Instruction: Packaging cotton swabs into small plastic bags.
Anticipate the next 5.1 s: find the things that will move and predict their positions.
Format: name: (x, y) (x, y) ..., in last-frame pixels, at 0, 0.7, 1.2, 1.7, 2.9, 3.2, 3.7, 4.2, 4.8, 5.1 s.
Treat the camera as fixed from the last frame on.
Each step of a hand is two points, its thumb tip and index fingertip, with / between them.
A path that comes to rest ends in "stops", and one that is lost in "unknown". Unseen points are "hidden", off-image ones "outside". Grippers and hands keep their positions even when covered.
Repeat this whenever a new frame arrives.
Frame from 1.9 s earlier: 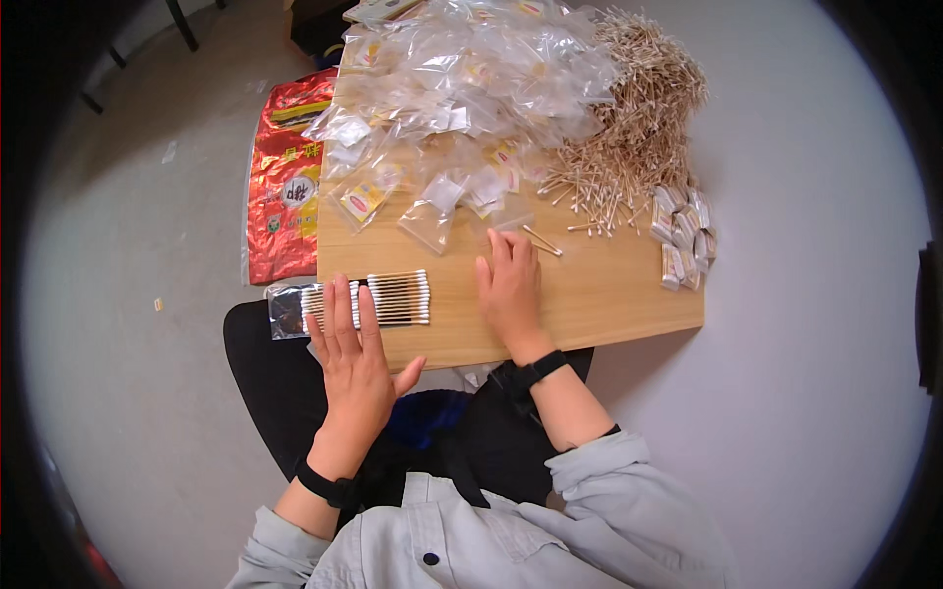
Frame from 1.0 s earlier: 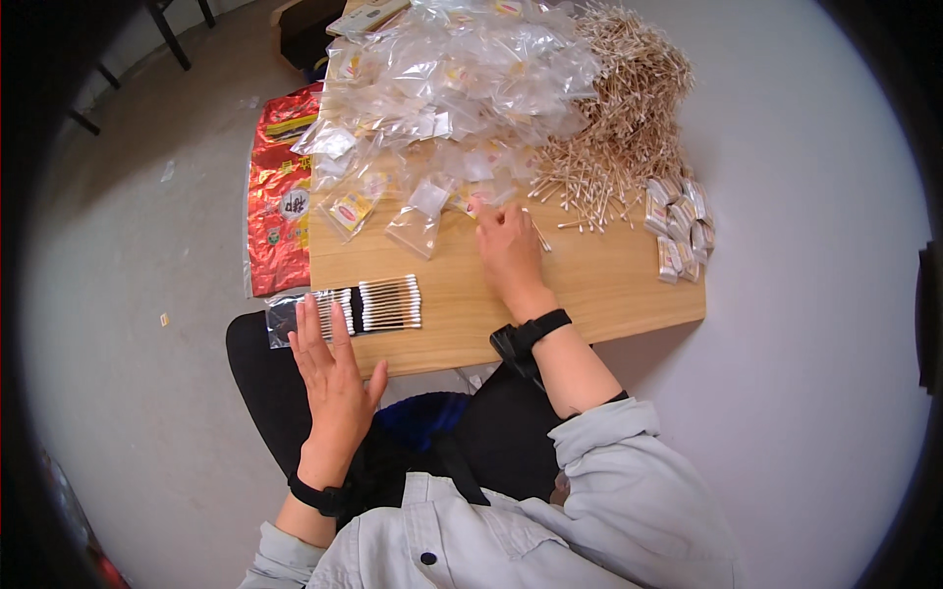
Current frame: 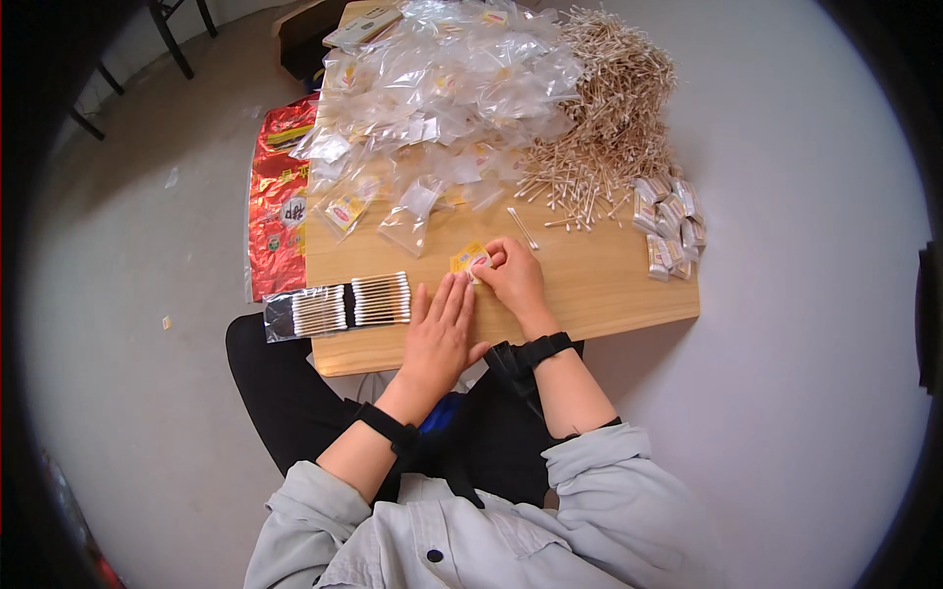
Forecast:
yellow paper label: (476, 265) (392, 335) (359, 294) (350, 312) (324, 311) stops
single cotton swab: hidden hidden hidden hidden hidden hidden (394, 278) (463, 244) (510, 225) (510, 225)
left hand: (483, 346)/(470, 282) (398, 340)/(394, 338) (285, 318)/(264, 306) (302, 297)/(307, 295) (412, 339)/(369, 272) (435, 340)/(387, 271) (426, 334)/(384, 273) (431, 336)/(385, 273) (429, 336)/(384, 272) (424, 342)/(382, 275)
right hand: (476, 267)/(489, 251) (405, 333)/(404, 323) (374, 286)/(376, 280) (366, 304)/(370, 297) (472, 272)/(463, 261) (464, 267)/(451, 256) (418, 271)/(420, 262) (485, 243)/(492, 243) (415, 275)/(426, 236) (397, 274)/(405, 234)

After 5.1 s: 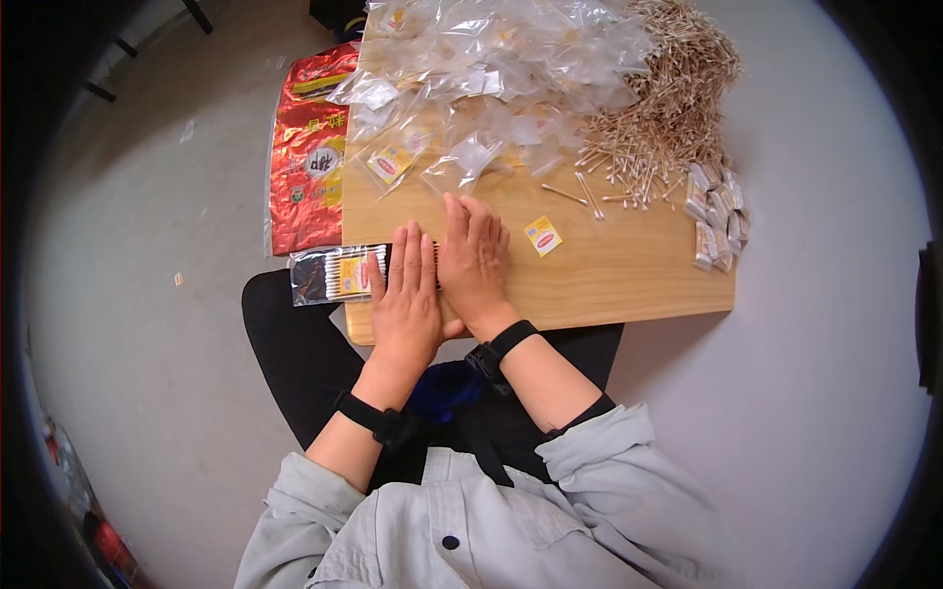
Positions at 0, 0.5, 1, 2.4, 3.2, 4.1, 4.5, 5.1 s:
yellow paper label: (544, 236) (544, 236) (544, 236) (544, 236) (544, 236) (482, 193) (463, 200) (463, 200)
row of cotton swabs: (420, 267) (413, 268) (422, 268) (395, 271) (371, 273) hidden hidden hidden
row of cotton swabs: hidden hidden hidden hidden hidden (588, 213) (558, 245) (546, 281)
single cotton swab: (564, 193) (564, 193) (564, 193) (564, 193) (564, 193) (588, 211) hidden hidden
left hand: (462, 310)/(422, 237) (463, 323)/(418, 245) (317, 252)/(323, 254) (327, 248)/(332, 259) (328, 250)/(332, 259) (508, 286)/(496, 215) (548, 294)/(553, 235) (545, 343)/(549, 272)
right hand: (437, 236)/(451, 194) (441, 232)/(444, 190) (447, 231)/(445, 194) (440, 242)/(446, 215) (378, 256)/(395, 222) (577, 217)/(591, 210) (555, 240)/(562, 225) (578, 232)/(583, 227)

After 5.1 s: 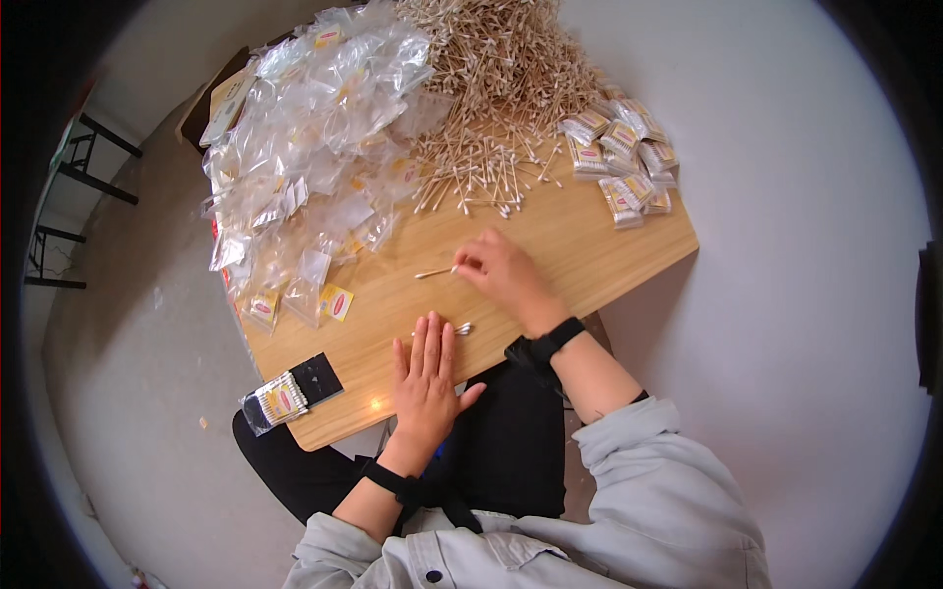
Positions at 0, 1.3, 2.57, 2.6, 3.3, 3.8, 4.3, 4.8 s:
row of cotton swabs: (449, 331) (449, 311) (452, 301) (454, 303) (458, 313) (460, 319) (457, 315) (444, 314)
left hand: (479, 387)/(444, 325) (483, 350)/(444, 299) (479, 342)/(432, 281) (478, 343)/(433, 283) unknown
right hand: (463, 268)/(466, 260) (493, 324)/(496, 311) (463, 245)/(463, 231) (466, 241)/(466, 228) (494, 228)/(500, 210) (440, 279)/(442, 267) (459, 293)/(459, 281) (461, 281)/(456, 277)

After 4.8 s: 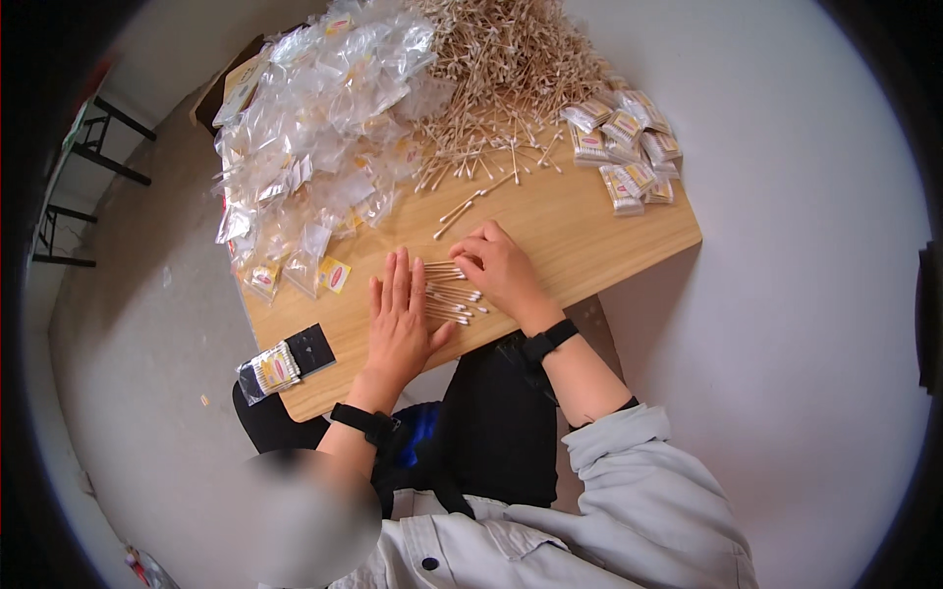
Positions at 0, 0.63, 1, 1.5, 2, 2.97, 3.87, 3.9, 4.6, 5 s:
row of cotton swabs: (443, 292) (446, 282) (435, 287) (436, 286) (436, 286) (372, 324) (353, 332) (353, 333) (340, 335) (341, 337)
single cotton swab: hidden hidden hidden hidden hidden hidden (330, 317) (333, 315) (444, 234) (444, 234)
left hand: (449, 322)/(416, 259) (455, 313)/(429, 259) (439, 321)/(378, 269) (457, 327)/(395, 266) (462, 327)/(414, 266) (408, 354)/(350, 306) (395, 363)/(324, 318) (396, 363)/(325, 317) (376, 358)/(319, 314) (377, 363)/(325, 322)
right hand: (461, 258)/(457, 255) (476, 250)/(462, 229) (490, 250)/(473, 229) (465, 250)/(468, 226) (472, 248)/(459, 230) (383, 285)/(368, 269) (358, 299)/(360, 294) (363, 298)/(365, 293) (345, 297)/(333, 268) (336, 302)/(322, 268)

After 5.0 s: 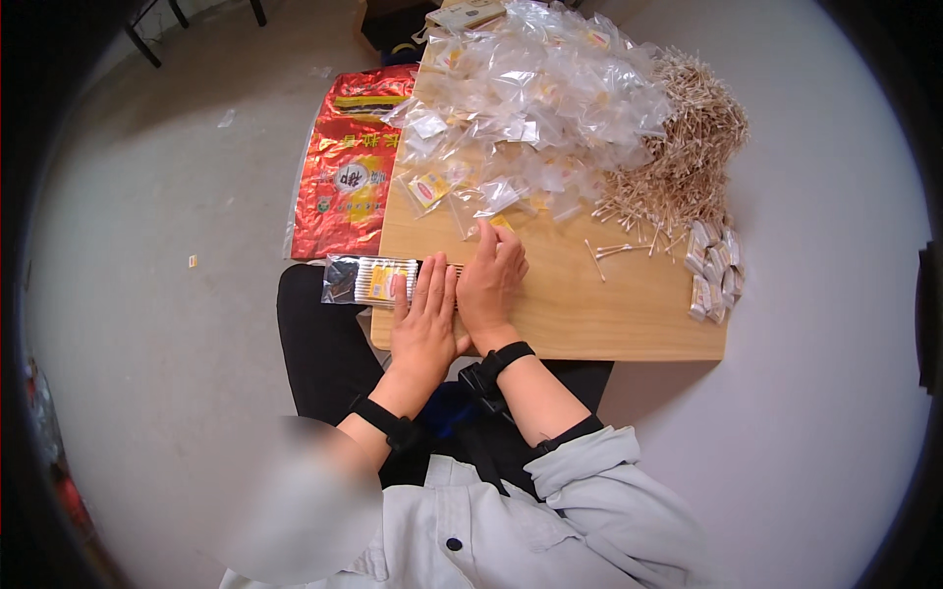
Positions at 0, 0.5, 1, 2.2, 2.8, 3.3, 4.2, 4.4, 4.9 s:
row of cotton swabs: (449, 287) (437, 286) (440, 289) (425, 288) stops
left hand: (470, 328)/(448, 266) (343, 263)/(315, 249) (352, 257)/(358, 264) (349, 260)/(357, 266) (357, 277)/(361, 273) (393, 311)/(396, 298) (406, 313)/(403, 298) stops
right hand: (467, 255)/(482, 220) (469, 255)/(476, 216) (473, 257)/(478, 217) (450, 256)/(454, 221) (442, 253)/(443, 218) (445, 251)/(445, 216) stops

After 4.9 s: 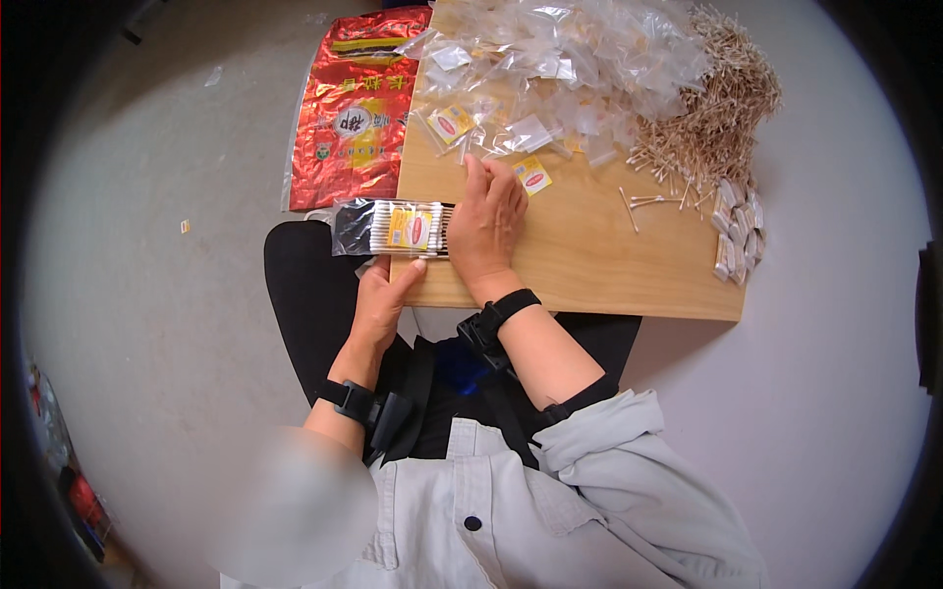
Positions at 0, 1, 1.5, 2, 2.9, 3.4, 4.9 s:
row of cotton swabs: (442, 231) (441, 233) (448, 233) (449, 232) (432, 232) (422, 234) hidden
single cotton swab: (629, 211) (629, 211) (629, 211) (629, 211) (629, 211) (629, 211) (592, 223)
left hand: (420, 261)/(416, 244) (341, 190)/(355, 200) (363, 195)/(373, 206) (362, 196)/(372, 205) (366, 200)/(375, 212) (365, 200)/(376, 218) (556, 293)/(578, 240)
right hand: (472, 195)/(471, 155) (466, 194)/(466, 156) (480, 198)/(489, 163) (491, 214)/(488, 189) (454, 212)/(465, 184) (456, 207)/(460, 180) (604, 233)/(607, 229)

